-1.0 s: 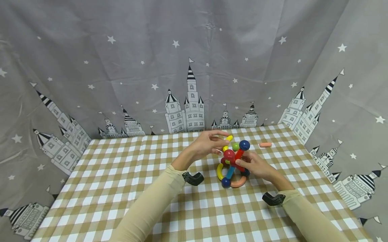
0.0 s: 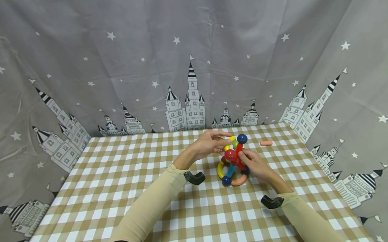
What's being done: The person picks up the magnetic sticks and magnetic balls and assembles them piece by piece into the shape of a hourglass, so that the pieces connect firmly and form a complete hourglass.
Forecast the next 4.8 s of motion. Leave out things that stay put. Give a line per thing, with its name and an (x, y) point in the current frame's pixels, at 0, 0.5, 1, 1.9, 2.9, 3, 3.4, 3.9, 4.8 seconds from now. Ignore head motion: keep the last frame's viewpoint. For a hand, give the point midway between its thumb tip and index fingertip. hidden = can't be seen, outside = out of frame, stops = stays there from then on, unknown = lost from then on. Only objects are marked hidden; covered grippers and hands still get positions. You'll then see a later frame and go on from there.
yellow curved magnetic stick: (229, 141) (230, 143) (225, 144) (223, 145) stops
short straight peach magnetic stick: (266, 143) (266, 143) (266, 143) (266, 143) (264, 144) (264, 144) (264, 145) (263, 144) (246, 152)
left hand: (225, 139) (226, 140) (220, 140) (215, 142) stops
right hand: (227, 152) (227, 152) (227, 153) (242, 149) (255, 142) (254, 142) (253, 143) (252, 140) (240, 151)

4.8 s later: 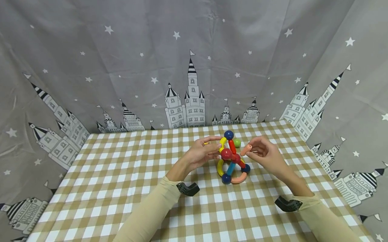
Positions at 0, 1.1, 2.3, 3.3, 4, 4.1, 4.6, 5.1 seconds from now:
green magnetic ball: (237, 143) (237, 143) (237, 143) (238, 145) (245, 140) (247, 140) (253, 139) (250, 143)
right hand: (240, 149) (237, 149) (230, 138) (229, 143) (238, 140) (240, 139) (246, 140) (243, 144)

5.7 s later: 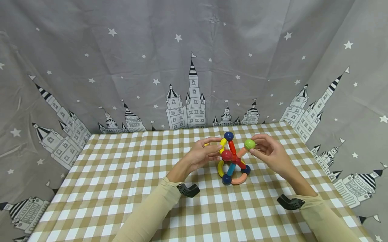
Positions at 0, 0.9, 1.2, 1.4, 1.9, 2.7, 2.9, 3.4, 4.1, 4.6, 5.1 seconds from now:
multicolored magnetic stick and ball structure: (234, 161) (234, 160) (234, 160) (234, 160) (234, 161) (222, 161) (218, 162) (209, 162) (195, 161) stops
yellow curved magnetic stick: (222, 144) (222, 144) (222, 144) (223, 144) (221, 145) (210, 145) (206, 146) (197, 146) (181, 146) stops
short straight peach magnetic stick: (242, 153) (241, 152) (241, 152) (242, 152) (241, 152) (229, 153) (225, 154) (216, 154) (201, 153) stops
green magnetic ball: (250, 145) (248, 144) (248, 143) (248, 144) (248, 144) (236, 144) (231, 144) (221, 145) (205, 144) stops
left hand: (215, 143) (215, 142) (215, 143) (215, 143) (214, 143) (202, 144) (198, 145) (189, 145) (173, 144) stops
right hand: (243, 145) (242, 143) (237, 150) (232, 158) (230, 159) (218, 161) (215, 160) (206, 159) (191, 158) (191, 158) (199, 150)

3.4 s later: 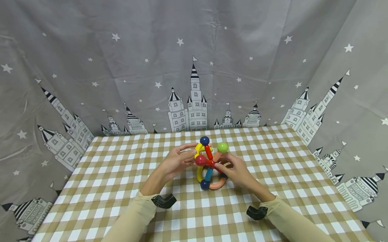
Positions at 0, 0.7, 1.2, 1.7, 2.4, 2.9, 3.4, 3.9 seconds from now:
multicolored magnetic stick and ball structure: (210, 165) (196, 164) stops
yellow curved magnetic stick: (198, 149) (183, 148) stops
short straight peach magnetic stick: (217, 157) (202, 155) stops
green magnetic ball: (222, 147) (207, 146) stops
yellow curved magnetic stick: (203, 149) (203, 149) (203, 149) (203, 149) (202, 149) (210, 151) stops
left hand: (190, 147) (175, 147) stops
right hand: (207, 161) (193, 160) (193, 160) (200, 152) (201, 147) (206, 153) stops

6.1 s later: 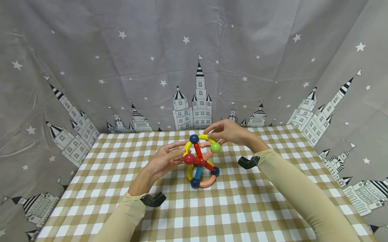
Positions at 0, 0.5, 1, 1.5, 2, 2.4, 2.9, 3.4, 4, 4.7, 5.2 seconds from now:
peach curved magnetic stick: (206, 144) (206, 144) (206, 144) (206, 144) (206, 144) (206, 144) (210, 144) (227, 139) (234, 149) (228, 157) (224, 158)
right hand: (199, 135) (198, 135) (197, 135) (201, 130) (200, 141) (198, 143) (204, 142) (216, 138) (224, 147) (219, 153) (215, 154)

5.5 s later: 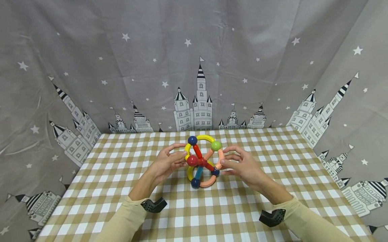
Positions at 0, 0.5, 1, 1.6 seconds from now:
peach curved magnetic stick: (221, 157) (213, 158) stops

